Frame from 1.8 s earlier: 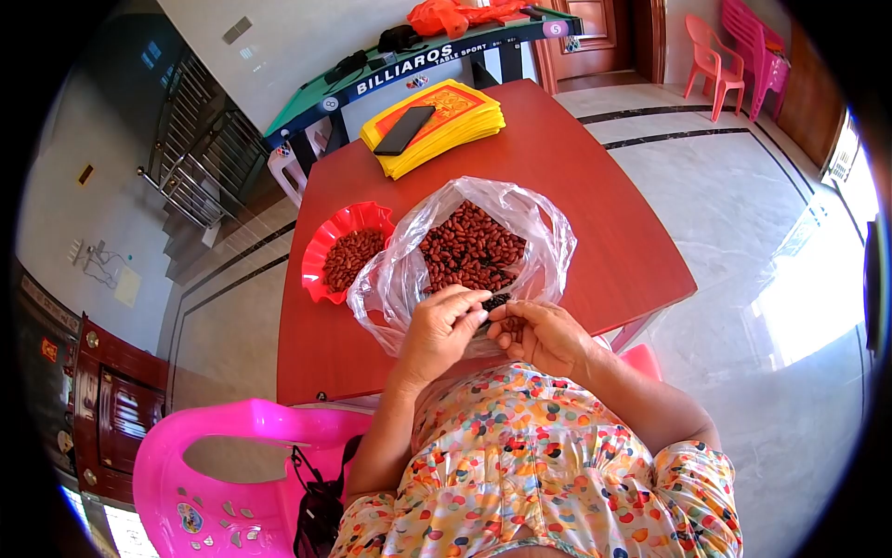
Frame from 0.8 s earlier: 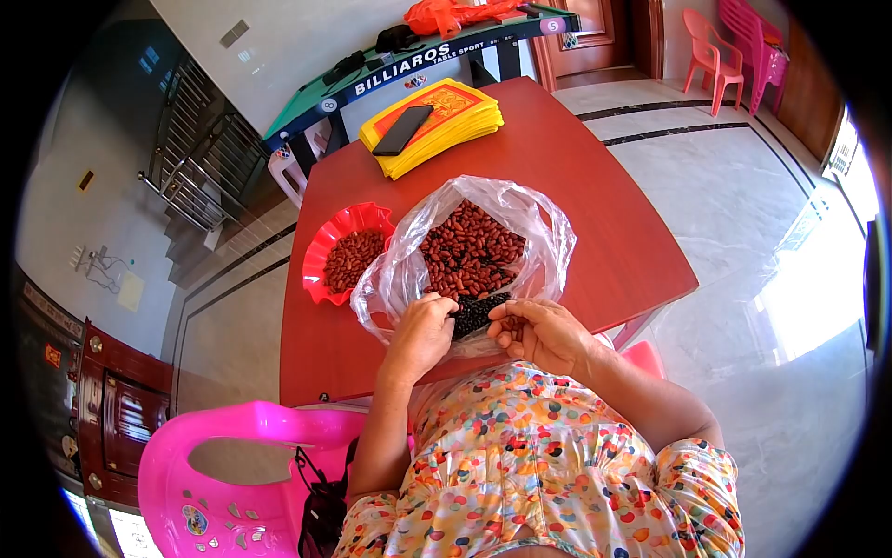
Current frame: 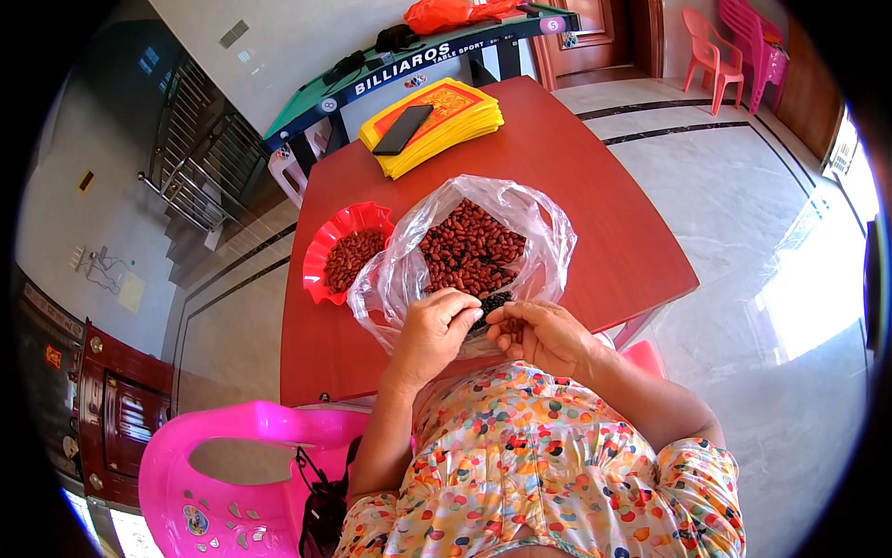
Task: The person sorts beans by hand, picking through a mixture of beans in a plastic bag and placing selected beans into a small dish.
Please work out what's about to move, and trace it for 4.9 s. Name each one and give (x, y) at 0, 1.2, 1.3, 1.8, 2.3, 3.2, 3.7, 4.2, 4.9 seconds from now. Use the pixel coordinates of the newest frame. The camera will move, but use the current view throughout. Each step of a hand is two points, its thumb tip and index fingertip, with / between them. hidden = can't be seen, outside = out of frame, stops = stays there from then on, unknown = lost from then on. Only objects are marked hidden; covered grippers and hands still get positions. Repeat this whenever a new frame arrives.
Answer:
left hand: (478, 311)/(477, 304) (461, 315)/(463, 308) (461, 313)/(463, 308) (468, 305)/(468, 297) (464, 309)/(468, 296) (451, 325)/(449, 320) (443, 320)/(445, 312) (450, 324)/(449, 319) (488, 323)/(491, 303)

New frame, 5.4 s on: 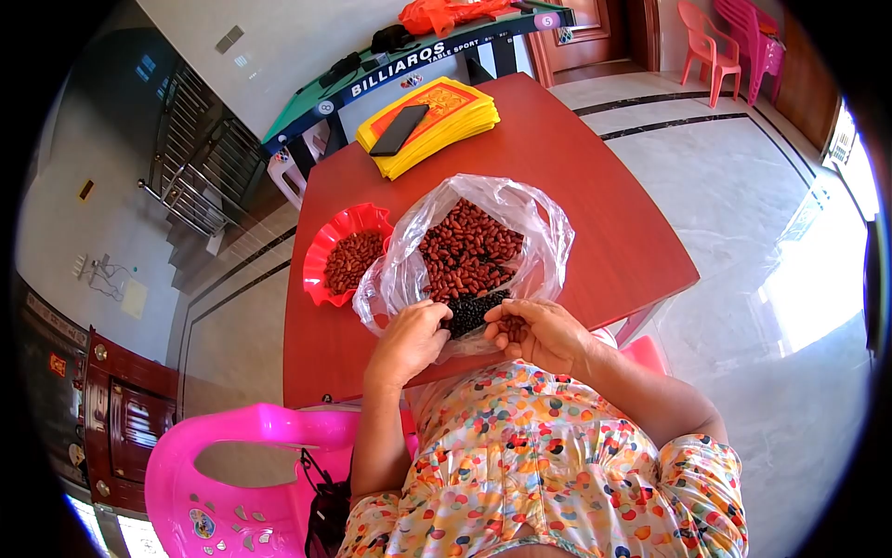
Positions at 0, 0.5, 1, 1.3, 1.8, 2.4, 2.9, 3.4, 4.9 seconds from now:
handful of red beans: (513, 326) (513, 326) (514, 326) (514, 326) (513, 325) (516, 323) (521, 318) (530, 306) hidden
left hand: (444, 331)/(446, 317) (446, 326)/(447, 317) (452, 307)/(452, 295) (466, 306)/(466, 294) (445, 300)/(448, 293) (456, 317)/(453, 312) (448, 305)/(450, 293) (510, 311)/(511, 297) (546, 315)/(554, 311)
right hand: (509, 301)/(488, 318) (508, 301)/(489, 318) (508, 302)/(489, 318) (508, 301)/(489, 318) (508, 299)/(488, 317) (511, 297)/(491, 314) (515, 293)/(498, 309) (525, 281)/(512, 294) (535, 265)/(520, 275)

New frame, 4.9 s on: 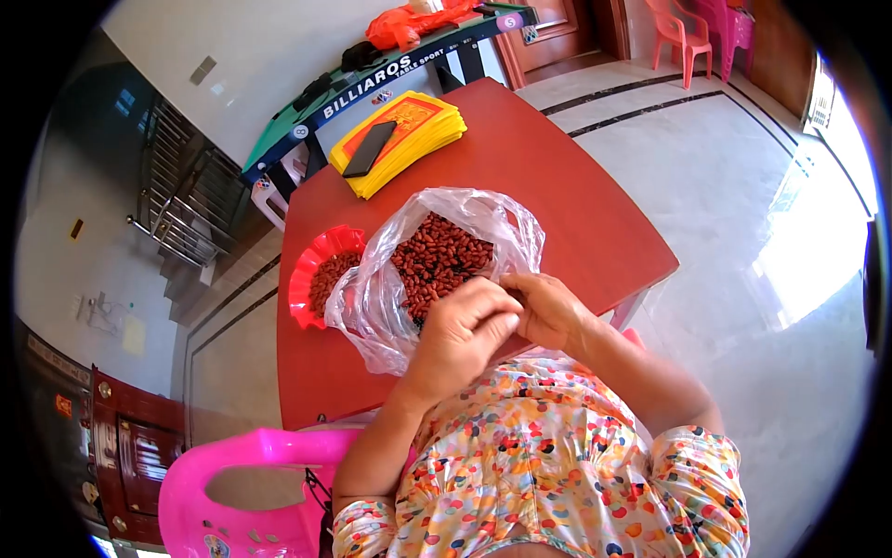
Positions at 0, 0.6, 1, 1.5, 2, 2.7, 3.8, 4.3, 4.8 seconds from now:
red scalloped plastic dish: (330, 276) (330, 276) (330, 276) (330, 276) (326, 281) (337, 323) stops
left hand: (513, 319)/(520, 315) (391, 297)/(398, 298) (396, 305)/(403, 306) (398, 309)/(407, 312) (403, 310)/(411, 317) (397, 312)/(402, 315) (408, 317)/(423, 311) (447, 364)/(437, 330) (412, 316)/(413, 309)
right hand: (504, 270)/(490, 281) (487, 272)/(474, 287) (340, 219)/(338, 237) (327, 295)/(335, 289) (336, 308)/(339, 308) (322, 334)/(325, 319) (463, 309)/(464, 282) (495, 339)/(491, 321) (482, 270)/(476, 260)

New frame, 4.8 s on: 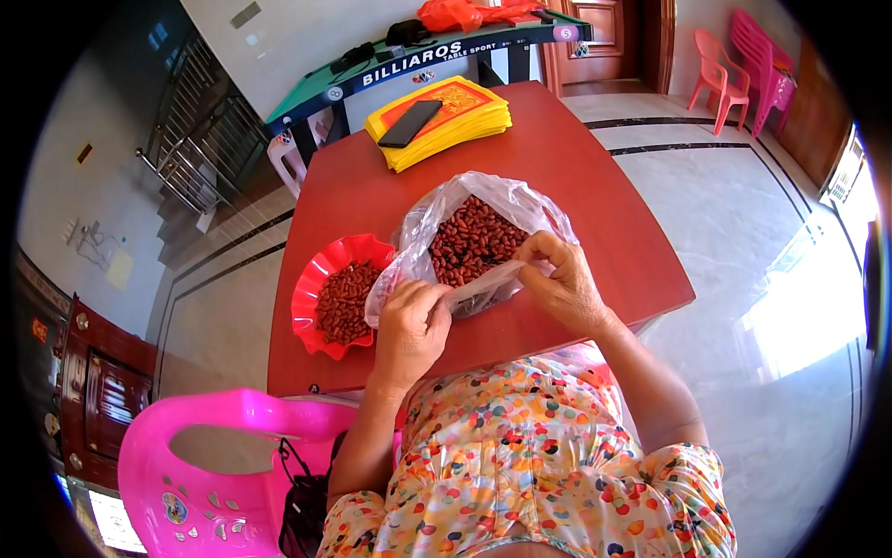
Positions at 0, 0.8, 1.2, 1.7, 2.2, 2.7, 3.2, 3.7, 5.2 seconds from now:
left hand: (444, 302)/(447, 295) (477, 315)/(494, 317) (466, 315)/(483, 313) (471, 324)/(485, 315) (463, 315)/(484, 315) (457, 307)/(479, 315) unknown
right hand: (526, 269)/(522, 258) (502, 282)/(495, 267) (493, 298)/(479, 275) (503, 285)/(491, 274) (498, 279)/(493, 270) (520, 264)/(517, 257) (517, 292)/(517, 285) (519, 281)/(517, 276) (503, 303)/(499, 296)

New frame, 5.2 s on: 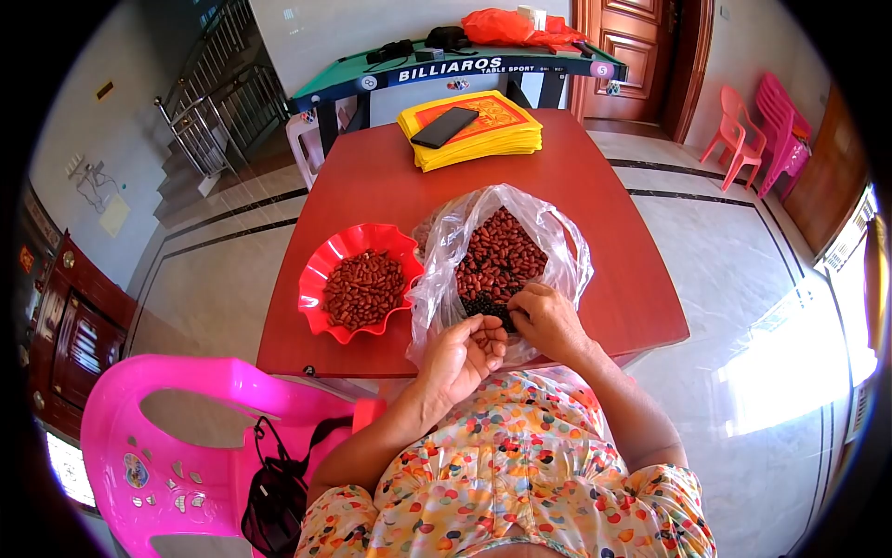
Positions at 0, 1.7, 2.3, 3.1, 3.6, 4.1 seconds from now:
right hand: (518, 313)/(514, 306) (521, 303)/(518, 294) (516, 297)/(516, 289) (531, 307)/(535, 301) (528, 307)/(529, 302) (493, 333)/(490, 323)

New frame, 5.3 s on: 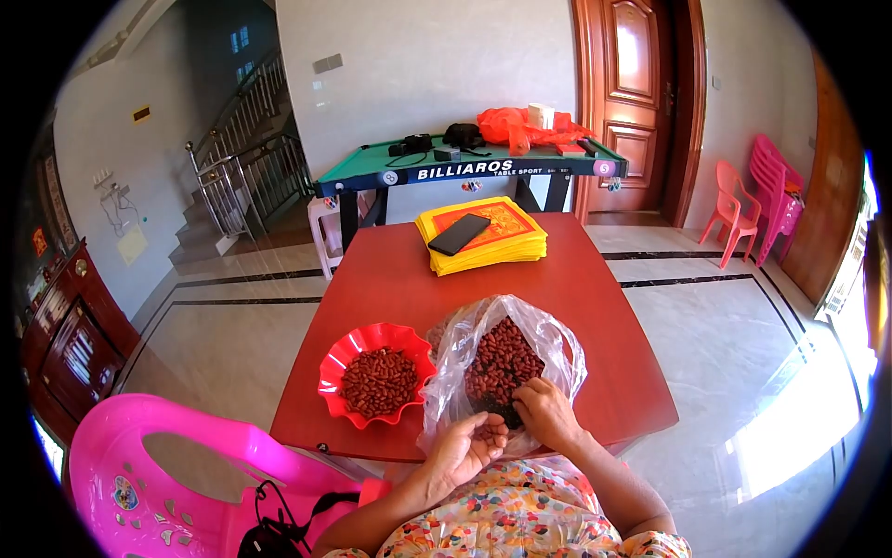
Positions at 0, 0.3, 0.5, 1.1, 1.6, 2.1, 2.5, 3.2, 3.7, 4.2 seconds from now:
right hand: (518, 404)/(517, 396) (518, 401)/(521, 395) (521, 397)/(521, 391) (513, 403)/(508, 397) (510, 407)/(500, 384) (516, 405)/(510, 396) (521, 396)/(517, 388) (520, 401)/(518, 394) (518, 397)/(513, 387) (516, 405)/(507, 392)

